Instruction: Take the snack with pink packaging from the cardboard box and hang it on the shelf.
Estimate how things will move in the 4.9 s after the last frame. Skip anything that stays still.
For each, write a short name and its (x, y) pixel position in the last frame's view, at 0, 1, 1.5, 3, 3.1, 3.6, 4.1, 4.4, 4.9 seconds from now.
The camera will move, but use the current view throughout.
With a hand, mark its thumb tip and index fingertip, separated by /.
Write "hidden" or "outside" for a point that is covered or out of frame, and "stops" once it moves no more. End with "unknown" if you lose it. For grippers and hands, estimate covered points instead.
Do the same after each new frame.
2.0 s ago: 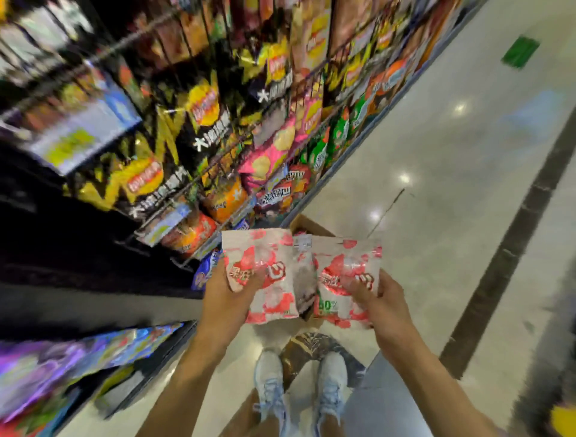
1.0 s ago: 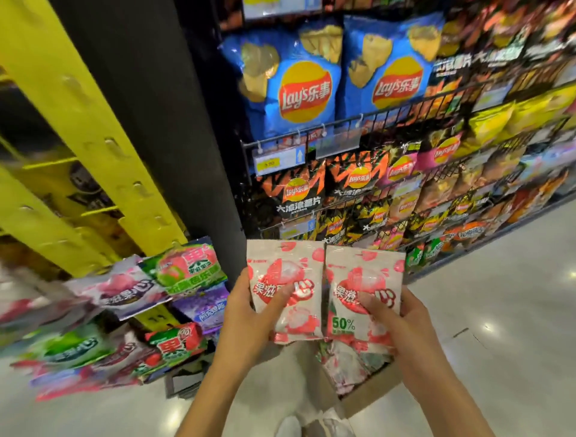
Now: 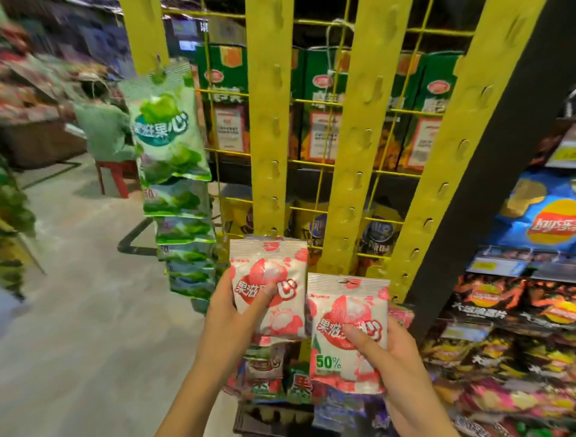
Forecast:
pink candy bag: (268, 288) (272, 234) (274, 241) (270, 264) stops
pink candy bag: (348, 332) (347, 313) (347, 320) (305, 221) (305, 217) (300, 203) (290, 214) (287, 218) (288, 219)
left hand: (274, 282)/(261, 258) (273, 228)/(254, 190) (274, 235)/(256, 199) (249, 154)/(260, 115) (250, 150)/(260, 111) (249, 126)/(259, 90) (252, 119)/(260, 85) (254, 121)/(259, 82) (264, 150)/(262, 93)
right hand: (346, 328)/(344, 305) (323, 303)/(329, 281) (326, 310)/(333, 287) (280, 216)/(309, 163) (278, 210)/(308, 157) (274, 196)/(306, 149) (270, 210)/(300, 164) (272, 218)/(297, 171) (278, 228)/(294, 172)

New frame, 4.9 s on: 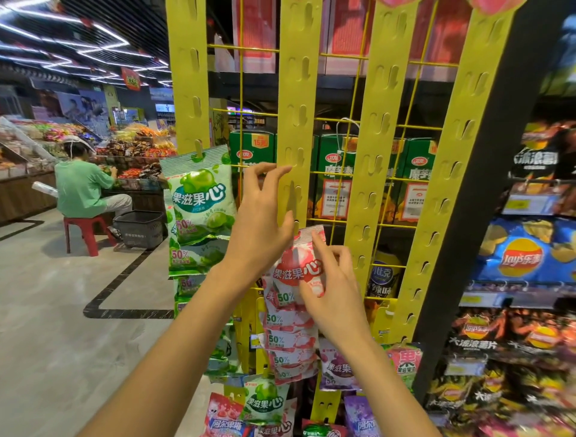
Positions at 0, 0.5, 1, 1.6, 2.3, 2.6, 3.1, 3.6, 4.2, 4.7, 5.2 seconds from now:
left hand: (290, 212)/(289, 168) (350, 269)/(359, 221) (545, 400)/(546, 342) outside outside outside outside outside outside outside outside
right hand: (302, 279)/(315, 229) (404, 291)/(418, 227) outside outside outside outside outside outside outside outside outside

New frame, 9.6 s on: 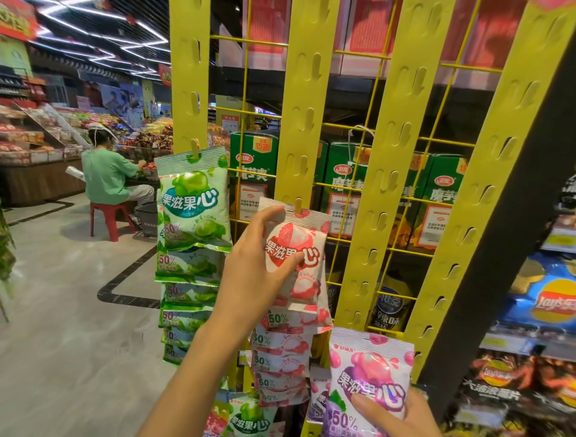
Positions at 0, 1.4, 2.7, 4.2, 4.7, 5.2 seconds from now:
purple candy bag: (369, 386) (380, 404) (369, 385) (373, 403) (364, 403) (353, 407)
left hand: (305, 255)/(286, 209) (372, 274)/(372, 244) (353, 267)/(374, 245) (349, 261)/(367, 241) stops
right hand: outside/(346, 388) (366, 401)/(364, 388) (363, 379)/(384, 337) (367, 396)/(386, 347) (360, 398)/(379, 349) (351, 407)/(366, 360)

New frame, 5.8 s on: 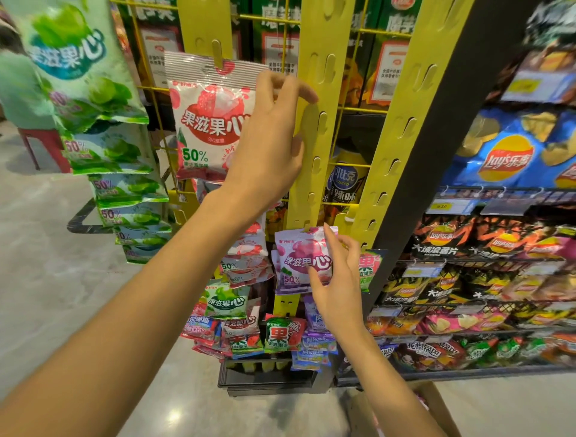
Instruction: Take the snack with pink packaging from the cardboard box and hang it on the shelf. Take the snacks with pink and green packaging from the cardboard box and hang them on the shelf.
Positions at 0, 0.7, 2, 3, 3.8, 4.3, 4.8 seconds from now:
pink candy bag: hidden hidden hidden (405, 418) (402, 406) (395, 409) (392, 408)
green candy bag: hidden hidden outside outside (424, 428) (432, 417) (416, 422)
left hand: (295, 139)/(310, 100) (356, 224)/(372, 189) (532, 370)/(536, 335) (396, 429)/(411, 415) (399, 399)/(401, 397) (397, 409)/(396, 407) (395, 408)/(393, 403)
right hand: (312, 268)/(326, 224) (389, 268)/(408, 220) outside outside/(437, 425) (430, 431)/(430, 424) (428, 420)/(434, 418) (413, 428)/(429, 420)

